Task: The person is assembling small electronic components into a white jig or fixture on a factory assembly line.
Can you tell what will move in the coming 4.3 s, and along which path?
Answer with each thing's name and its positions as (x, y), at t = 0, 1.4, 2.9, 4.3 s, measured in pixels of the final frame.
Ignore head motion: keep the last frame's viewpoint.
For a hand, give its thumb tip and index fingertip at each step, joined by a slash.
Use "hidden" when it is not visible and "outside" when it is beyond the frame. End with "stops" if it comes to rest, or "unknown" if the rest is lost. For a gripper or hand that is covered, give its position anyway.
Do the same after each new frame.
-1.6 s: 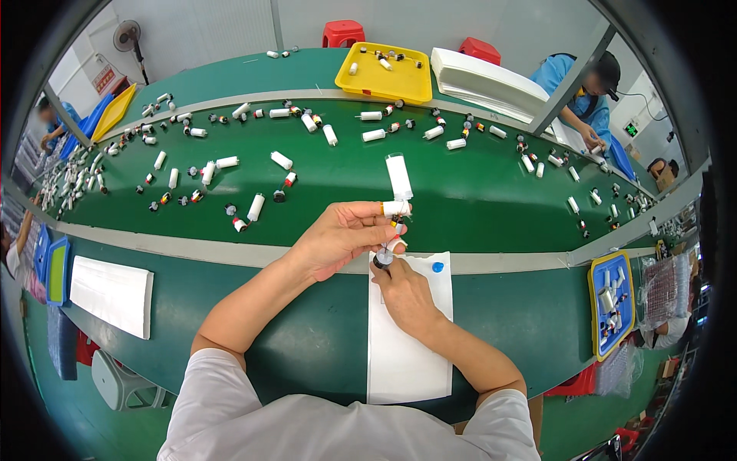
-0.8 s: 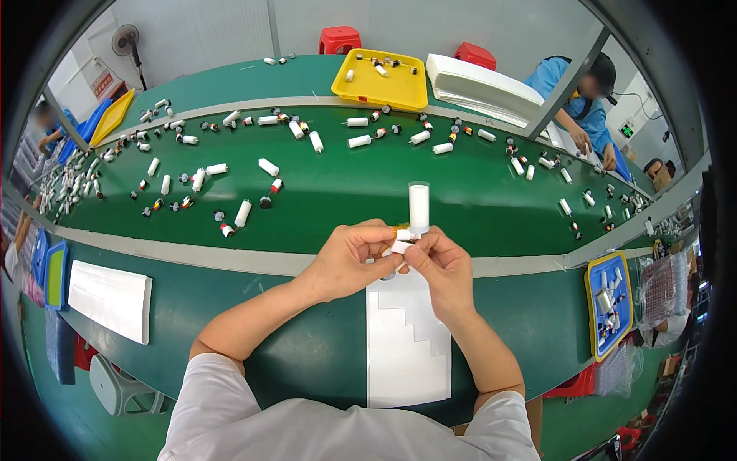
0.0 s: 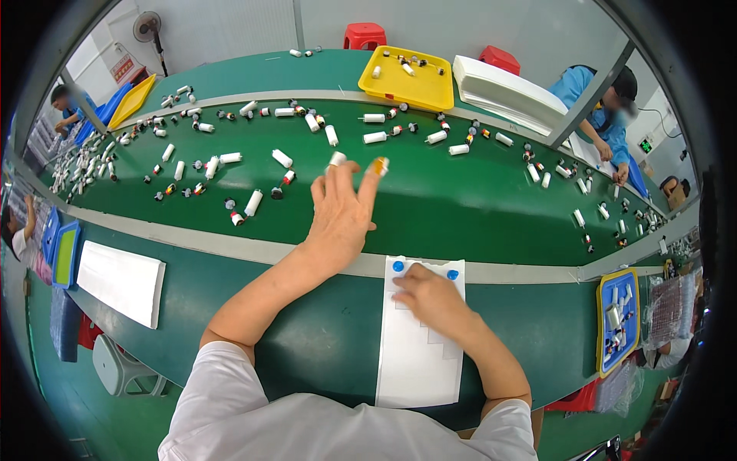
white cylinder wired component: (583, 227) (583, 227) (461, 274) (490, 243)
small white adhesive strip: hidden hidden (492, 212) (498, 262)
left hand: (370, 220)/(382, 171) (380, 297)/(420, 264) (457, 282)/(465, 246) (494, 270)/(502, 256)
right hand: (399, 295)/(403, 281) (406, 336)/(406, 328) (473, 278)/(484, 227) (508, 262)/(503, 269)

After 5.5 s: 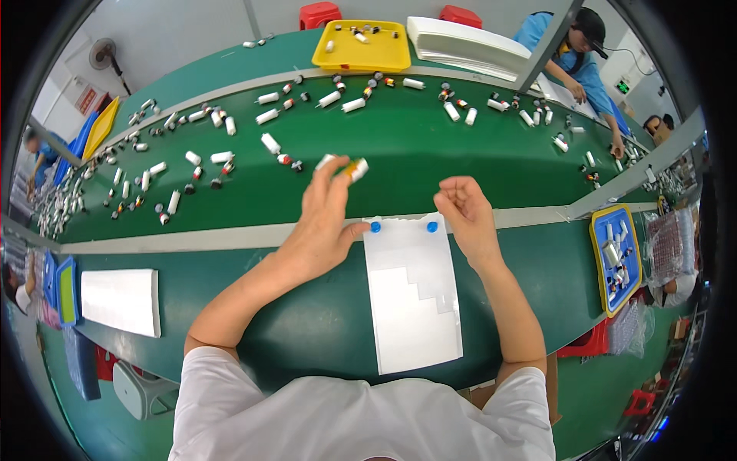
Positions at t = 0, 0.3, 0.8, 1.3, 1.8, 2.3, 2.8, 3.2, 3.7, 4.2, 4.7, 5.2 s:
white label backing sheet: (413, 294) (413, 294) (413, 294) (413, 294) (413, 294) (440, 286) (414, 253) (411, 252) (427, 244) (436, 244) (450, 240) (484, 233)
blue round magnet: (432, 227) (433, 221) (443, 218) (447, 212) (455, 217) (443, 200) (432, 183) (437, 209) (407, 209) (440, 207) (464, 206) (464, 206)
blue round magnet: (375, 227) (375, 227) (375, 227) (375, 227) (375, 227) (416, 216) (423, 212) (427, 210) (390, 210) (422, 208) stops
left hand: (359, 222)/(350, 162) (383, 292)/(390, 252) (400, 296)/(396, 258) (400, 284)/(405, 250) (407, 279)/(421, 260) (409, 279)/(427, 264) (371, 251)/(391, 233) (404, 281)/(407, 247) (425, 273)/(424, 242) (424, 276)/(430, 265) (427, 273)/(437, 262) (445, 284)/(448, 265)
right hand: (433, 194)/(436, 183) (433, 236)/(435, 228) (439, 225)/(446, 220) (447, 217)/(454, 217) (457, 218)/(459, 217) (415, 216)/(419, 209) (440, 180)/(441, 186) (427, 208)/(435, 207) (395, 209)/(403, 203) (453, 209)/(451, 200) (477, 261)/(478, 248) (468, 278)/(462, 257)

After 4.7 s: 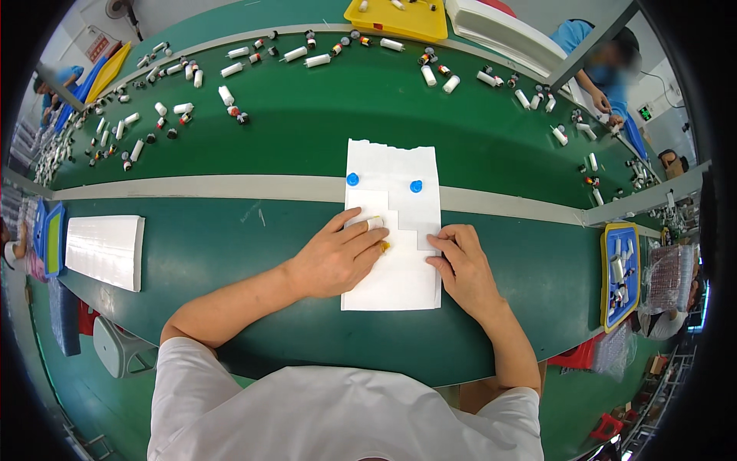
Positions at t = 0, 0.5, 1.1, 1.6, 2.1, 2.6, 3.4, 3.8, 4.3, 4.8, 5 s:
white label backing sheet: (391, 227) (451, 231) stops
white cylinder wired component: (560, 135) (560, 135) (560, 135) (560, 135) (560, 135) (560, 135) (560, 135) (560, 135) (560, 135) (533, 133) (498, 166)
small white adhesive strip: hidden hidden hidden hidden hidden hidden hidden (412, 206) (526, 116) (546, 117) (510, 128)
left hand: (369, 260)/(381, 249) (388, 277)/(394, 256) (399, 274)/(406, 255) (409, 271)/(415, 254) (415, 272)/(418, 260) (418, 267)/(418, 257) (429, 269)/(439, 252) (409, 219)/(393, 182) (426, 253)/(441, 213) (435, 158)/(451, 131) (451, 181)/(467, 150)
right hand: (434, 258)/(437, 243) (417, 276)/(411, 250) (433, 208)/(429, 197) (391, 202)/(390, 192) (400, 206)/(395, 191) (399, 205)/(400, 194) (422, 197)/(430, 189) (415, 210)/(421, 185) (521, 141)/(529, 124) (534, 141)/(547, 118) (506, 167)/(516, 132)

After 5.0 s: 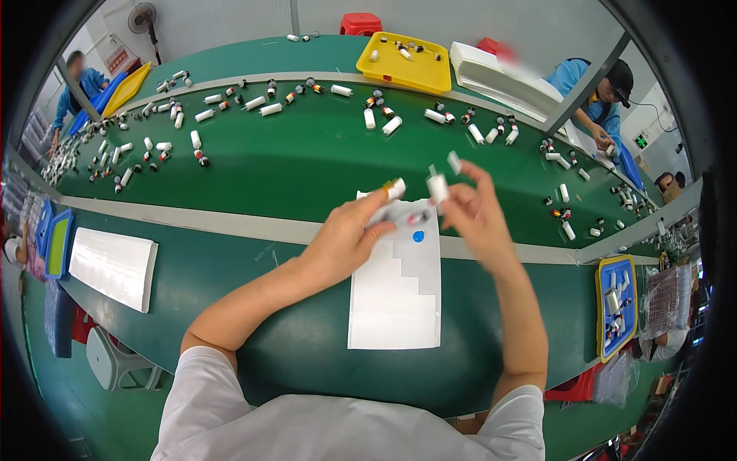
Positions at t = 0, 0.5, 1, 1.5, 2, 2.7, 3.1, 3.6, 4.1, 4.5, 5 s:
white cylinder wired component: (428, 202) (429, 248) (435, 250) (422, 240) (435, 277) (328, 163) stops
white cylinder wired component: (565, 222) (565, 222) (565, 222) (565, 222) (565, 222) (565, 222) (565, 222) (565, 222) (558, 222) (484, 253) (503, 253)
small white adhesive strip: (454, 163) (452, 208) (463, 201) (448, 249) hidden hidden hidden hidden hidden hidden hidden
small white adhesive strip: hidden hidden hidden hidden hidden hidden hidden hidden hidden (503, 210) (521, 210)
left hand: (382, 220)/(398, 188) (404, 252)/(398, 232) (416, 256)/(429, 241) (432, 265)/(442, 244) (442, 272)/(452, 257) (385, 253)/(409, 191) (392, 280)/(424, 215) (391, 284)/(420, 218) (436, 226)/(450, 201) (466, 256)/(473, 236) (489, 257)/(493, 239)
right hand: (449, 204)/(463, 166) (434, 261)/(455, 208) (446, 258)/(466, 205) (458, 255)/(456, 248) (444, 271)/(445, 256) (410, 274)/(408, 257) (414, 268)/(413, 262) (423, 281)/(422, 273) (554, 228)/(565, 207) (502, 251)/(505, 219) (517, 252)/(523, 220)

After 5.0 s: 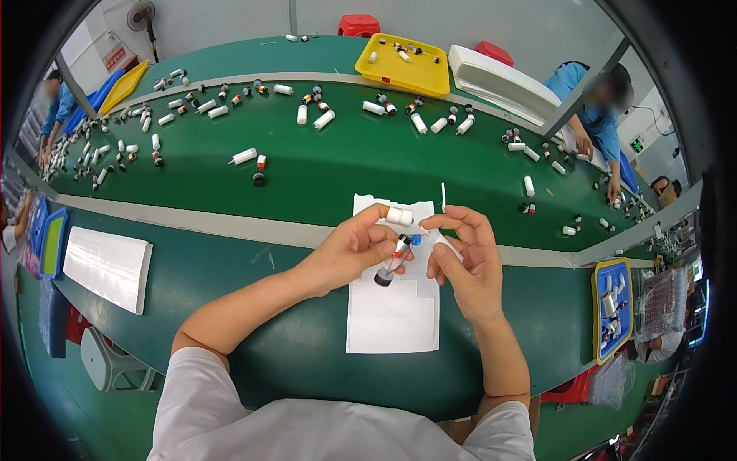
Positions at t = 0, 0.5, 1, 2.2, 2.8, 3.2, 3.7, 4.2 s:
white cylinder wired component: (412, 248) (422, 248) (432, 256) (452, 250) (318, 146) stops
white cylinder wired component: (529, 192) (529, 192) (529, 192) (529, 192) (529, 192) (529, 192) (492, 182) (501, 242)
small white adhesive strip: (443, 197) (447, 200) (478, 187) hidden hidden hidden hidden hidden
small white adhesive strip: hidden hidden hidden hidden hidden hidden (511, 162) (516, 198)
left hand: (404, 252)/(412, 233) (408, 248)/(417, 230) (426, 259)/(442, 255) (441, 264)/(447, 253) (389, 237)/(396, 165) (397, 238)/(414, 178) (436, 231)/(446, 188) (477, 266)/(477, 239)
right hand: (439, 247)/(448, 209) (444, 252)/(454, 211) (461, 243)/(475, 209) (449, 250)/(449, 256) (418, 254)/(417, 245) (435, 263)/(437, 250) (496, 193)/(511, 167) (509, 245)/(515, 201)

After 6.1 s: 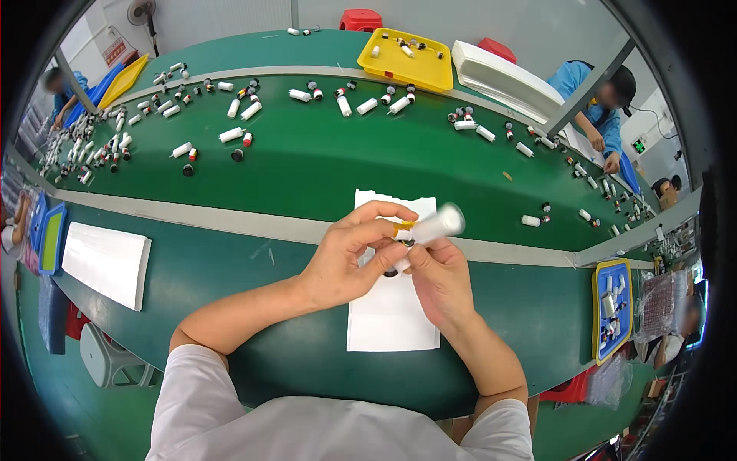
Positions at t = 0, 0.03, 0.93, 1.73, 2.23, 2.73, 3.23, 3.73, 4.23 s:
white label backing sheet: (394, 274) (394, 274) (394, 274) (428, 262) (432, 265) (454, 264) stops
blue round magnet: hidden hidden (428, 234) (444, 246) (449, 237) (472, 244) (476, 245) (480, 247) (484, 248)
blue round magnet: hidden hidden (376, 227) (391, 235) (399, 235) (407, 238) (420, 240) stops
white cylinder wired component: (421, 235) (425, 242) (283, 142) stops
left hand: (399, 252)/(410, 241) (399, 252)/(409, 245) (379, 237)/(380, 221) (390, 239)/(390, 229) (401, 246)/(400, 228) (414, 265)/(415, 235) (421, 264)/(423, 221) (430, 266)/(433, 229) (434, 266)/(437, 232)
right hand: (416, 245)/(409, 241) (412, 248)/(406, 239) (429, 229)/(439, 229) (440, 250)/(452, 248) (448, 238)/(457, 237) (467, 244)/(475, 243) (447, 241)/(450, 231) (449, 243)/(455, 240) (516, 212)/(516, 209)

